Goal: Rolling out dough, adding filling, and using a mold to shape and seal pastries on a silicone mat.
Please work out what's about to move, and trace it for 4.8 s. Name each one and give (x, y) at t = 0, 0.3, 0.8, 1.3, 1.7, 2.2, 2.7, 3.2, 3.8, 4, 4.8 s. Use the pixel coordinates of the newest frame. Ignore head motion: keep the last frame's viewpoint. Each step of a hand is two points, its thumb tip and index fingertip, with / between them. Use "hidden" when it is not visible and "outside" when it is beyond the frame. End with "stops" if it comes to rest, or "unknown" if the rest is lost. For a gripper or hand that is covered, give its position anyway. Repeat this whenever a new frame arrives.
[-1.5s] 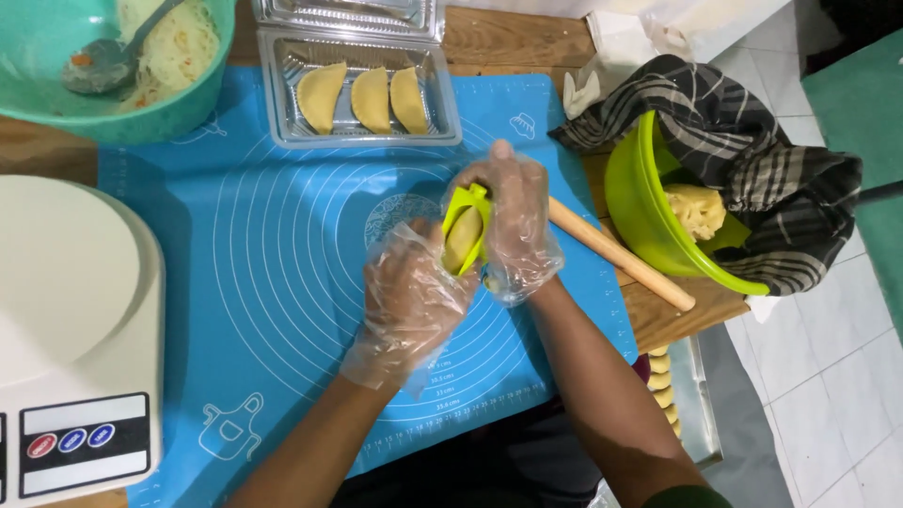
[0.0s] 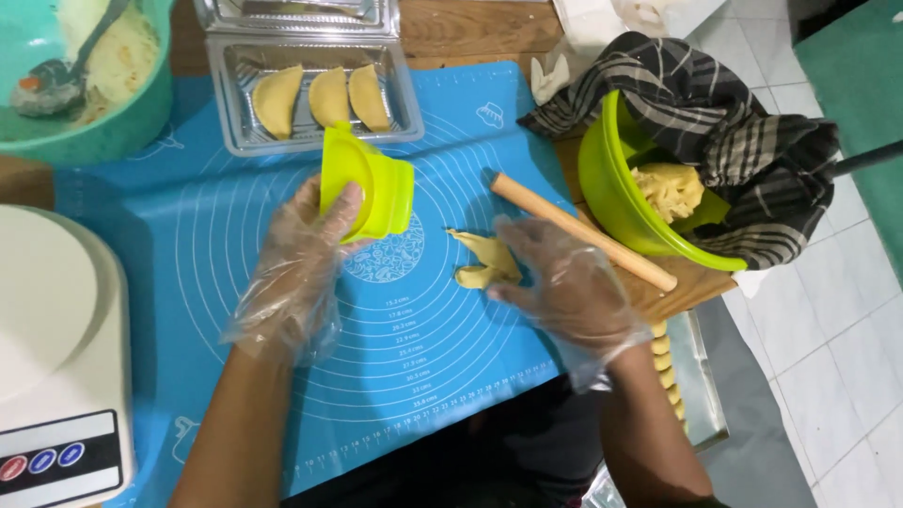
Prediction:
lime green pastry mold: (364, 189) (369, 193) (367, 191) (370, 192) (384, 199) (482, 251) (526, 290) (530, 282) (503, 217) (503, 219) (483, 224)
scrap of trimmed dough: (485, 261) (474, 256) (499, 254) (487, 241) (627, 212) (619, 147) stops
left hand: (375, 174)/(365, 168) (381, 190)/(364, 174) (381, 201)/(358, 174) (383, 215)/(360, 176) (401, 222)/(370, 178) (488, 284)/(461, 221) (532, 313)/(509, 273) (533, 310)/(515, 273) (491, 218)/(468, 168) (487, 277)/(483, 183) (504, 253)/(466, 191)
right hand: (486, 290)/(491, 223) (471, 283)/(469, 240) (505, 260)/(498, 245) (484, 266)/(474, 238) (661, 215)/(670, 204) (638, 222)/(555, 199) (598, 206)/(521, 246) (600, 185)/(522, 242) (548, 238)/(525, 208) (549, 243)/(516, 209) (501, 251)/(496, 213)

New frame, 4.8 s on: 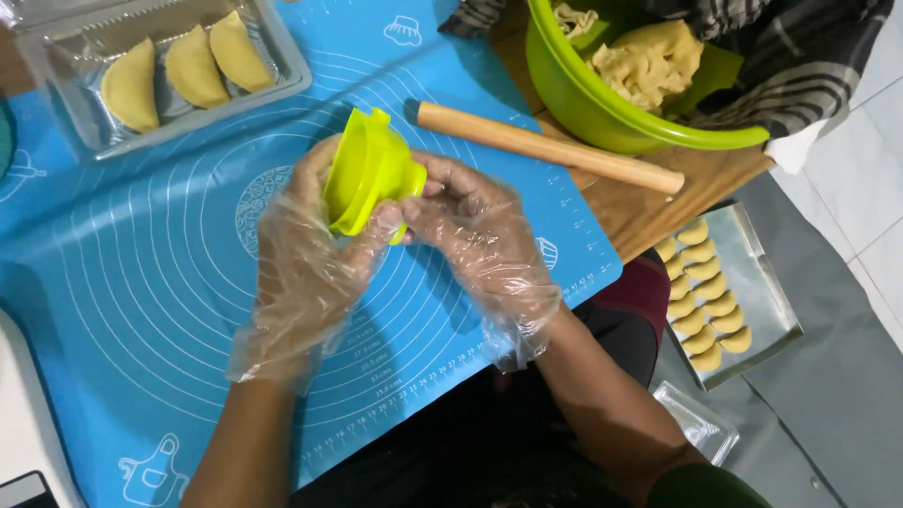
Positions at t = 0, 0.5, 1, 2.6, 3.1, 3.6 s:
lime green pastry mold: (371, 175) (361, 171) (339, 179) (449, 195) hidden hidden
half-moon filled pastry: hidden (373, 173) (382, 181) hidden (419, 198) (565, 299)
left hand: (394, 207)/(349, 137) (350, 181)/(328, 131) (265, 150)/(336, 186) unknown
right hand: (398, 204)/(391, 155) (406, 201)/(395, 146) (425, 195)/(425, 136) (474, 239)/(418, 139) (435, 168)/(409, 154) (592, 291)/(524, 254)

